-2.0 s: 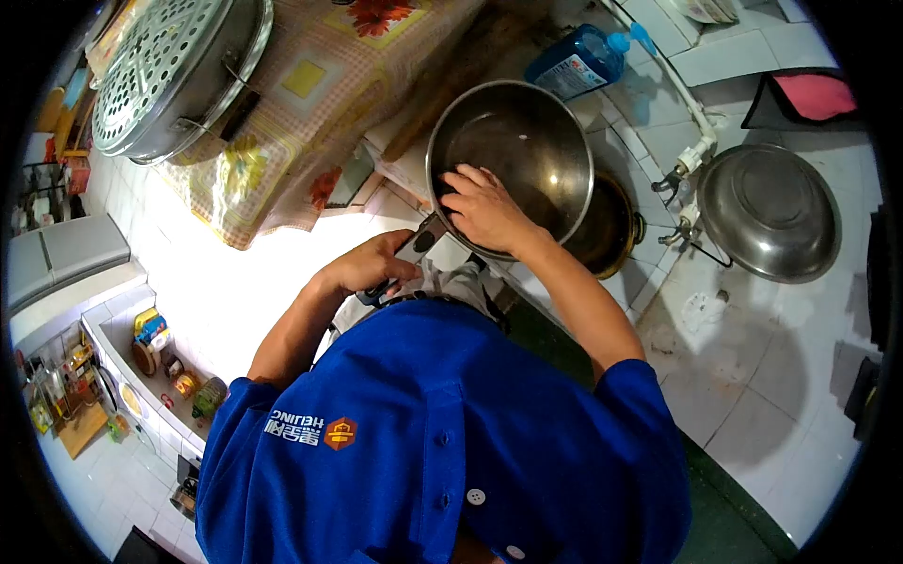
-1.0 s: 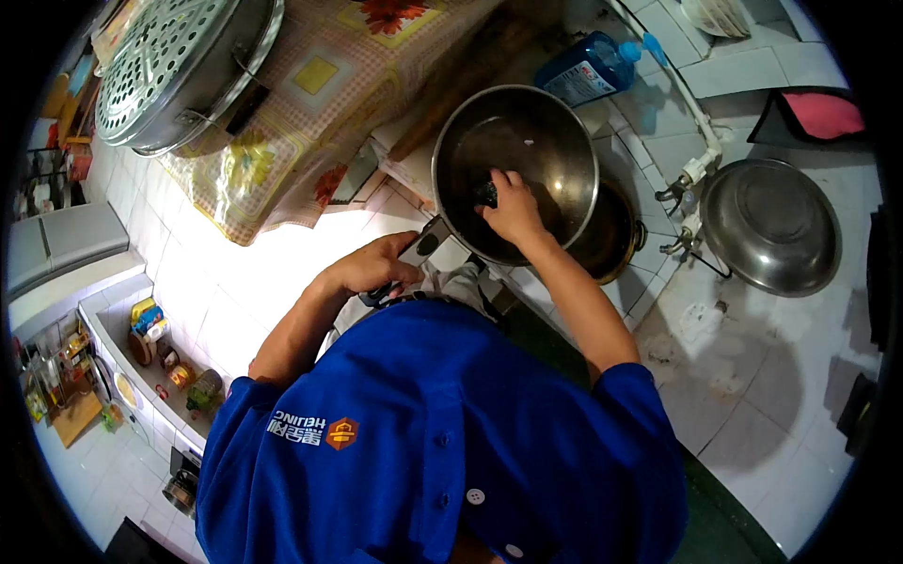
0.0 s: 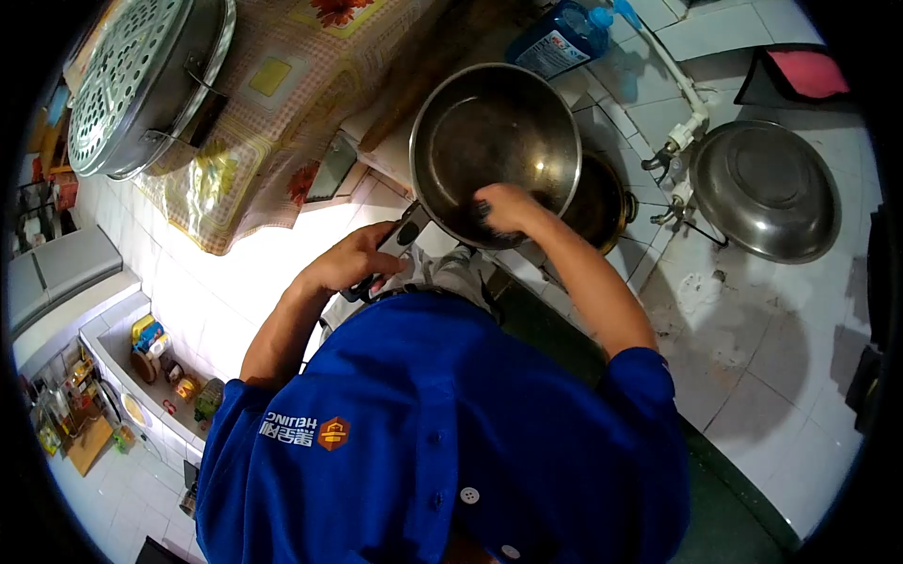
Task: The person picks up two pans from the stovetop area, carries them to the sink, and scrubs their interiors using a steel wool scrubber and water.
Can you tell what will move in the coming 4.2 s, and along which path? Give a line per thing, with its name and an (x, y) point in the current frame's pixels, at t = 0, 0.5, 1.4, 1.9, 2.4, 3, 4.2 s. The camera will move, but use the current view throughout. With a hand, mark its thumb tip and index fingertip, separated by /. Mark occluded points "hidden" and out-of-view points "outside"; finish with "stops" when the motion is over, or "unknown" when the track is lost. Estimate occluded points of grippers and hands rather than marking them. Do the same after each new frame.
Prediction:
stainless steel pan with long handle: (495, 155) (500, 159) (499, 155) (498, 154) (499, 153) (509, 152) (621, 225)
steel wool scrubber: (483, 211) (512, 196) (509, 185) (510, 143) (488, 164) (448, 166) (589, 205)
left hand: (405, 269)/(412, 252) (407, 270)/(414, 249) (406, 265)/(411, 250) (407, 268)/(415, 249) (410, 269)/(417, 247) (421, 269)/(429, 254) (578, 277)/(570, 272)
right hand: (491, 217)/(477, 201) (519, 199)/(507, 183) (512, 189)/(506, 169) (501, 170)/(517, 140) (483, 175)/(475, 162) (444, 187)/(445, 160) (583, 214)/(580, 204)

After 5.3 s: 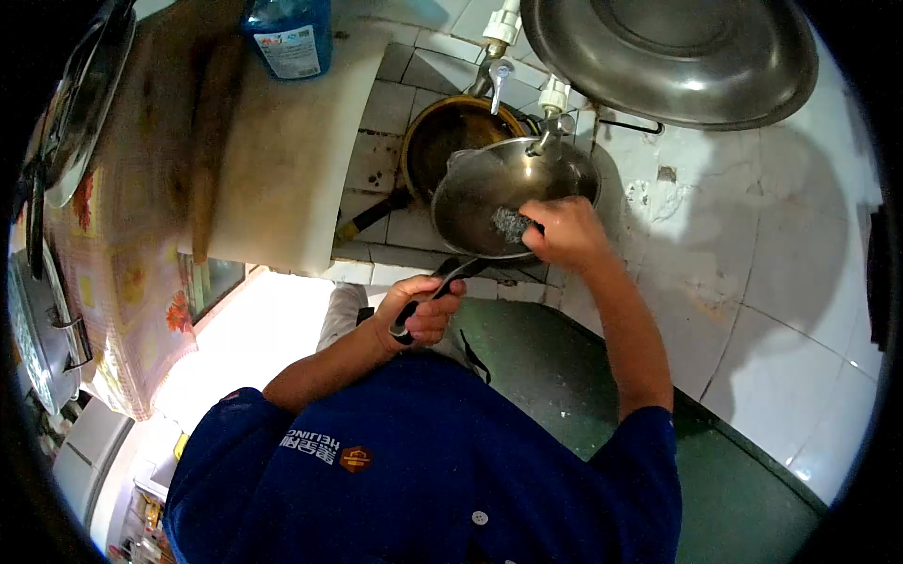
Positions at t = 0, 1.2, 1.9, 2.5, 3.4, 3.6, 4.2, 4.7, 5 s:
stainless steel pan with long handle: (512, 197) (503, 215) (395, 212) (266, 217) (298, 136) (301, 129) (294, 129) (291, 134) (286, 141)
steel wool scrubber: (512, 224) (505, 239) (412, 197) (345, 102) stops
left hand: (435, 277)/(452, 285) (439, 328)/(445, 314) (328, 376)/(330, 347) (277, 412)/(268, 381) (305, 390)/(295, 345) (304, 386)/(293, 343) (296, 382)/(287, 340) (294, 383)/(285, 340) (294, 391)/(287, 348)
right hand: (533, 227)/(531, 216) (521, 247)/(521, 235) (420, 242)/(427, 228) outside outside outside outside outside outside

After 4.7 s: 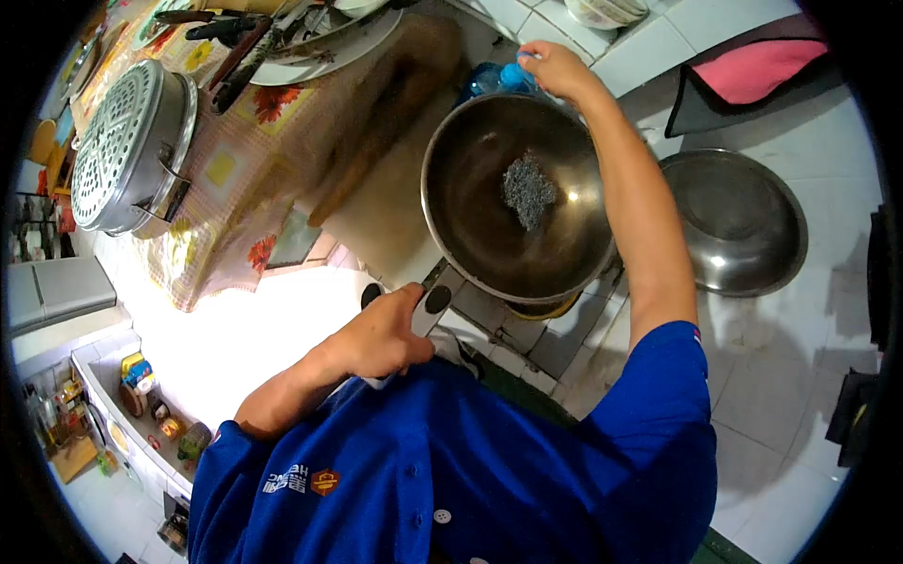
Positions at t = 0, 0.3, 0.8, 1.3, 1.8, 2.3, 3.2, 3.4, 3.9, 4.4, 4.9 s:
stainless steel pan with long handle: (521, 199) (524, 202) (519, 208) (463, 218) (426, 225) (418, 218) (385, 225) (392, 226) (405, 222) stops
steel wool scrubber: (528, 190) (528, 190) (528, 190) (528, 190) (432, 214) (516, 235) (539, 240) (519, 289) (517, 290) (500, 281) (504, 247)
left hand: (429, 345)/(426, 316) (428, 351)/(427, 321) (429, 350)/(430, 322) (385, 362)/(387, 332) (352, 355)/(346, 333) (345, 347)/(343, 326) (348, 357)/(338, 330) (345, 355)/(336, 330) (361, 351)/(351, 330) stops
right hand: (514, 60)/(517, 55) (512, 61)/(517, 53) (512, 59)/(517, 48) (521, 211)/(520, 199) (423, 241)/(428, 210) (525, 244)/(522, 232) (529, 249)/(536, 234) (519, 285)/(520, 272) (515, 295)/(513, 284) (501, 282)/(498, 272) (504, 252)/(501, 241)

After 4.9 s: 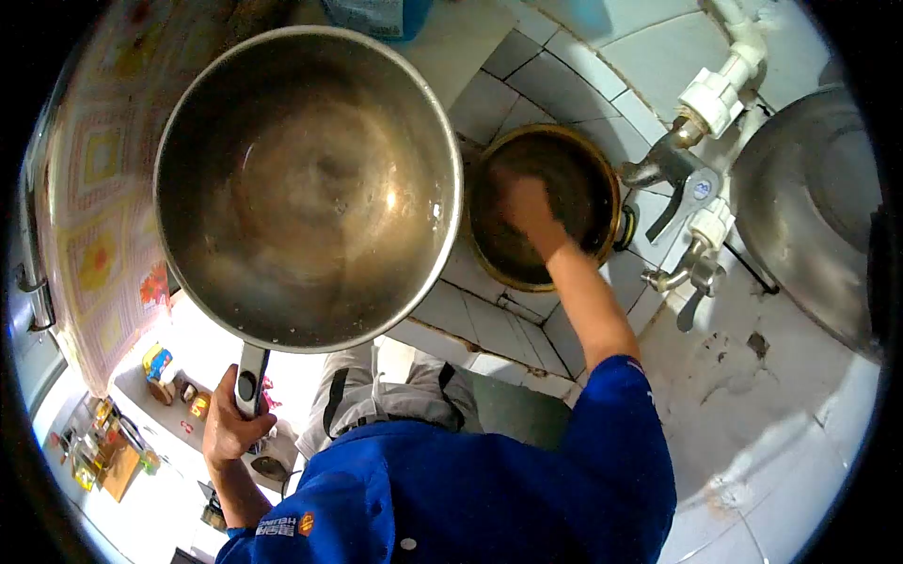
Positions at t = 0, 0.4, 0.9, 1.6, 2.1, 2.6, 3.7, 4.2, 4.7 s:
stainless steel pan with long handle: (308, 189) (305, 188) (309, 186) (302, 189) (293, 197) (281, 208) (295, 199) (299, 197) (258, 222)
yellow pan with dark interior: (543, 206) (543, 206) (543, 206) (544, 210) (557, 209) (544, 300) (552, 222) (540, 221) (448, 457)
steel wool scrubber: (502, 183) (496, 236) (503, 247) (506, 266) (539, 272) (568, 298) (539, 290) (518, 292) (384, 357)
left hand: (270, 417)/(256, 385) (274, 420)/(258, 390) (274, 417)/(260, 389) (275, 420)/(260, 393) (274, 421)/(261, 393) (268, 417)/(257, 389) (268, 419)/(256, 388) (272, 423)/(263, 391) (254, 430)/(257, 399)
right hand: (502, 194)/(496, 176) (497, 244)/(492, 225) (501, 257)/(498, 232) (514, 289)/(516, 260) (552, 284)/(538, 262) (590, 300)/(567, 275) (560, 293)/(546, 280) (521, 292)/(528, 272) (393, 325)/(465, 231)

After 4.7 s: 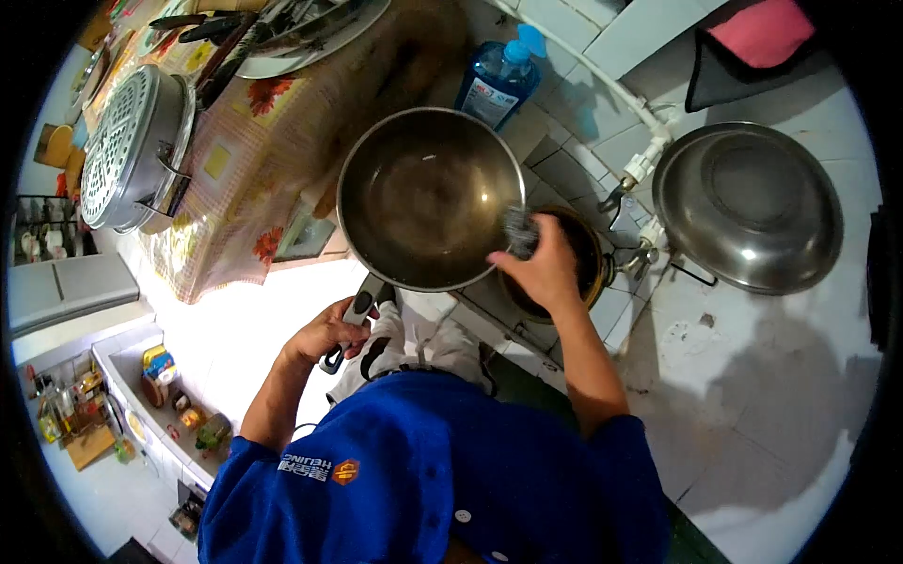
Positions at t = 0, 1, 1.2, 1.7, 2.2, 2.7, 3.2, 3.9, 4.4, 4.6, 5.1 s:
stainless steel pan with long handle: (430, 199) (479, 186) (492, 192) (490, 194) (484, 193) (477, 190) (474, 196) (411, 214) (403, 214) (403, 210) (408, 216)
steel wool scrubber: (519, 231) (460, 202) (460, 202) (460, 202) (460, 202) (460, 202) (460, 202) (400, 212) (387, 218) (445, 204) (442, 242)
left hand: (369, 336)/(375, 317) (403, 346)/(412, 323) (414, 349)/(423, 325) (411, 353)/(422, 330) (409, 351)/(421, 328) (407, 352)/(417, 328) (409, 356)/(418, 332) (356, 358)/(363, 336) (345, 341)/(348, 324) (338, 331)/(346, 314) (338, 335)/(343, 320)
right hand: (496, 256)/(531, 218) (514, 38)/(514, 26) (515, 40)/(520, 29) (517, 36)/(520, 24) (516, 42)/(520, 36) (515, 40)/(520, 33) (517, 39)/(520, 32) (417, 228)/(423, 193) (412, 224)/(403, 207) (465, 208)/(461, 190) (452, 252)/(454, 233)

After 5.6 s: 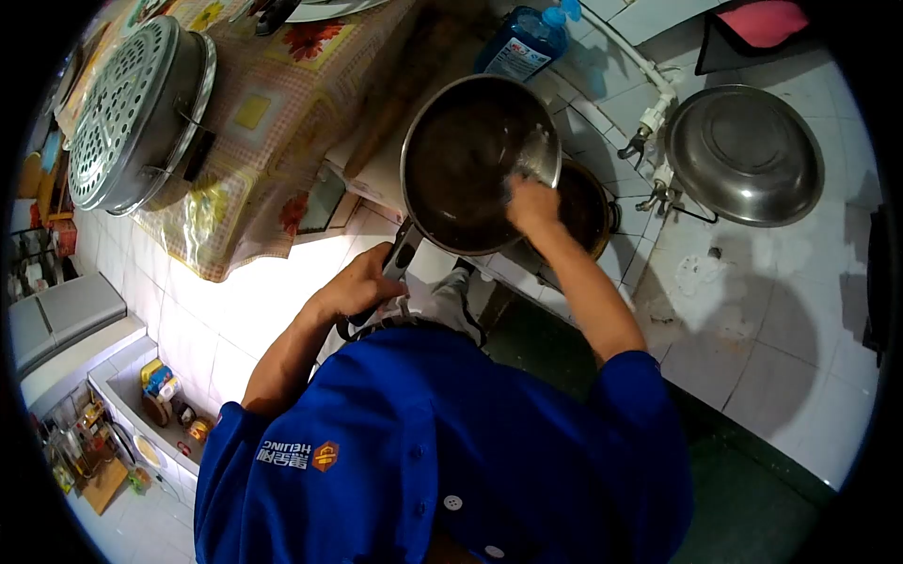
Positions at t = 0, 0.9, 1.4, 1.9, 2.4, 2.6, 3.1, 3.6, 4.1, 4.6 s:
stainless steel pan with long handle: (481, 165) (470, 160) (473, 155) (480, 154) (483, 157) (481, 158) (487, 158) (495, 152) stops
steel wool scrubber: (512, 188) (500, 141) (416, 169) (423, 178) (472, 77) (518, 95) (527, 216) (513, 217) (449, 187) (470, 183)
left hand: (406, 291)/(401, 274) (406, 291)/(408, 270) (406, 285)/(403, 268) (405, 283)/(402, 264) (406, 284)/(405, 260) (406, 281)/(405, 262) (412, 281)/(410, 264) (431, 278)/(429, 260) stops
right hand: (515, 200)/(515, 186) (488, 176)/(501, 143) (410, 193)/(410, 157) (425, 194)/(419, 163) (475, 93)/(464, 67) (516, 110)/(525, 93) (526, 210)/(548, 220) (510, 221)/(540, 213) (434, 191)/(430, 173) (476, 207)/(477, 172)

